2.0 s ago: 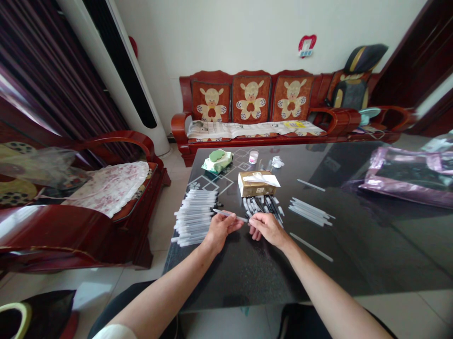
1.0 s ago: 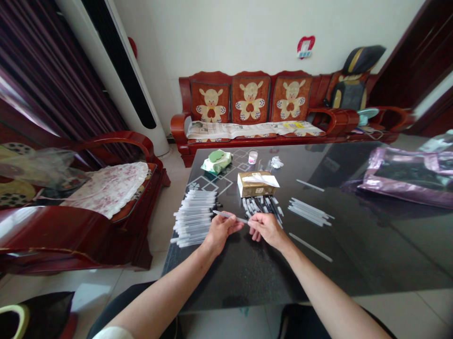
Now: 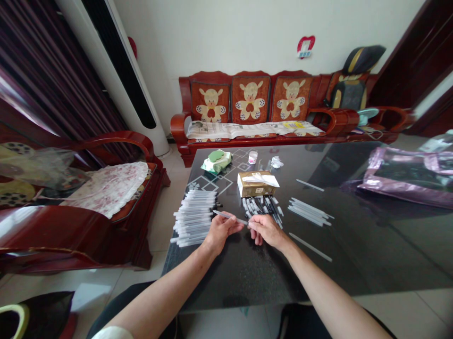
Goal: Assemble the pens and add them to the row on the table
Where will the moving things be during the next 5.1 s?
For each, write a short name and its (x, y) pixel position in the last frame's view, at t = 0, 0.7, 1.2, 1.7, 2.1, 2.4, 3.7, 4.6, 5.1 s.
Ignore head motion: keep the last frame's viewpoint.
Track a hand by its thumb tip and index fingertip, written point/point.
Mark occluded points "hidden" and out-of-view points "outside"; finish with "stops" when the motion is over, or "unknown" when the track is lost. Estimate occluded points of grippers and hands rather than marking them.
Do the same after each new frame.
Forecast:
translucent pen barrel: (232, 218) (233, 219) (256, 208) (264, 207) (263, 205) (244, 217) (247, 210) (237, 213) (237, 214)
left hand: (237, 216)/(235, 219) (238, 216)/(240, 221) (242, 221)/(241, 221) (240, 222)/(238, 220) (239, 220)/(238, 219) (242, 220)/(242, 218) (241, 220)/(239, 217) (224, 206)/(223, 205) (227, 207)/(225, 208)
right hand: (250, 223)/(249, 230) (252, 217)/(249, 226) (265, 221)/(266, 225) (274, 215)/(273, 217) (272, 213)/(272, 215) (255, 223)/(255, 230) (252, 218)/(252, 217) (248, 222)/(244, 220) (248, 223)/(243, 221)

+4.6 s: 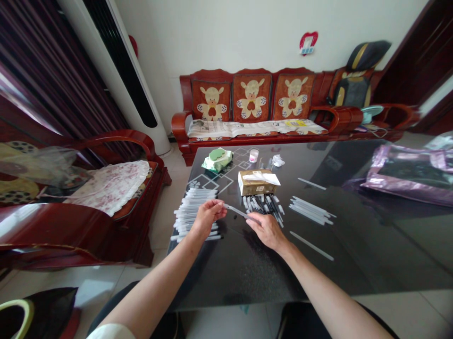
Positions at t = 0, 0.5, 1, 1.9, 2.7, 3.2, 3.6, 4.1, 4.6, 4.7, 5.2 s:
translucent pen barrel: (237, 211) (237, 212) (237, 215) (234, 217) (235, 211) (198, 196) (200, 196) hidden hidden hidden hidden
translucent pen barrel: (311, 246) (311, 246) (311, 246) (311, 246) (311, 246) (311, 246) (311, 246) (311, 246) (311, 246) (315, 245) (265, 231)
left hand: (224, 204)/(223, 204) (227, 205)/(225, 206) (229, 206)/(228, 207) (227, 209)/(229, 206) (220, 201)/(220, 200) (182, 193)/(182, 192) (186, 194)/(186, 192) (239, 226)/(245, 218) (238, 229)/(244, 224) (239, 230)/(244, 225) (249, 234)/(250, 227)
right hand: (249, 220)/(244, 218) (248, 221)/(244, 219) (244, 223)/(243, 222) (244, 222)/(239, 231) (249, 219)/(245, 225) (249, 221)/(246, 228) (262, 211)/(259, 216) (273, 209)/(271, 208) (305, 228)/(308, 230) (306, 241)/(308, 240) (260, 225)/(262, 228)

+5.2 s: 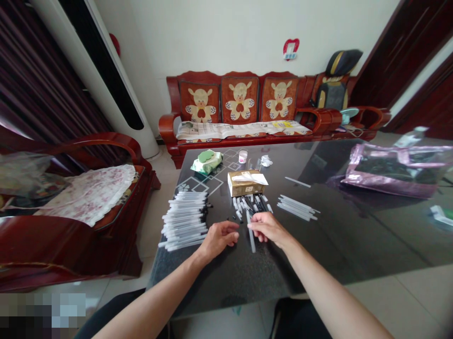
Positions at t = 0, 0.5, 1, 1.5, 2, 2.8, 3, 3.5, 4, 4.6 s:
translucent pen barrel: (251, 232) (225, 226) (223, 222) (214, 215) (203, 208) (219, 225) (220, 226) (217, 217) (221, 221) (217, 217)
thin pen ink refill: hidden hidden (271, 216) (271, 220) (250, 235) (241, 232) hidden hidden hidden hidden
left hand: (239, 235)/(240, 228) (235, 231)/(233, 223) (233, 227)/(231, 221) (225, 217)/(224, 214) (212, 208)/(210, 205) (231, 223)/(229, 222) (233, 226)/(231, 224) (223, 218)/(223, 215) (226, 220)/(227, 218) (222, 216)/(223, 215)
right hand: (249, 225)/(252, 228) (269, 211)/(269, 215) (272, 214)/(273, 216) (270, 216)/(271, 219) (252, 235)/(254, 236) (246, 232)/(247, 234) (244, 232)/(244, 230) (274, 205)/(272, 206) (270, 209)/(269, 206) (248, 216)/(247, 218)

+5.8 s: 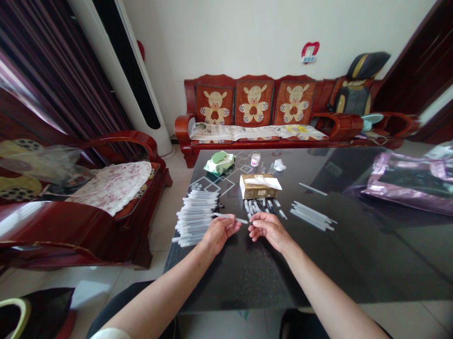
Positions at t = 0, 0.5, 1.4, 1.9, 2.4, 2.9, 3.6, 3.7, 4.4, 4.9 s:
translucent pen barrel: (231, 218) (231, 217) (232, 218) (233, 219) (233, 219) (233, 218) (233, 218) (234, 219) (234, 219) (250, 205)
right hand: (254, 222)/(251, 221) (252, 224)/(250, 222) (250, 220)/(250, 226) (249, 223)/(249, 224) (249, 223)/(248, 227) (251, 219)/(248, 227) (250, 218)/(248, 227) (250, 217)/(247, 226) (249, 219)/(247, 227) (262, 210)/(260, 216)

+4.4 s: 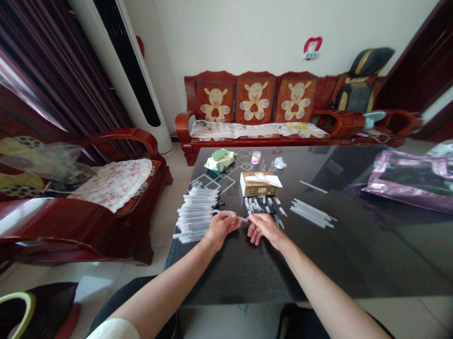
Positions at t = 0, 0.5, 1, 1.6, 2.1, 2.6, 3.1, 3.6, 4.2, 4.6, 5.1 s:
translucent pen barrel: (234, 217) (250, 203) (240, 213) (238, 219) (256, 197) (237, 213) (238, 214) (242, 203) (240, 205) (241, 207) (236, 212)
left hand: (237, 215)/(235, 215) (238, 220)/(237, 212) (230, 208)/(232, 208) (235, 212)/(235, 212) (237, 218)/(238, 213) unknown
right hand: (249, 216)/(247, 224) (262, 207)/(260, 214) (254, 216)/(252, 223) (248, 228)/(248, 236) (263, 210)/(262, 216) (250, 220)/(247, 223) (251, 220)/(249, 224) (254, 215)/(251, 218) (252, 219)/(246, 222) (255, 219)/(251, 224) (253, 223)/(251, 229)

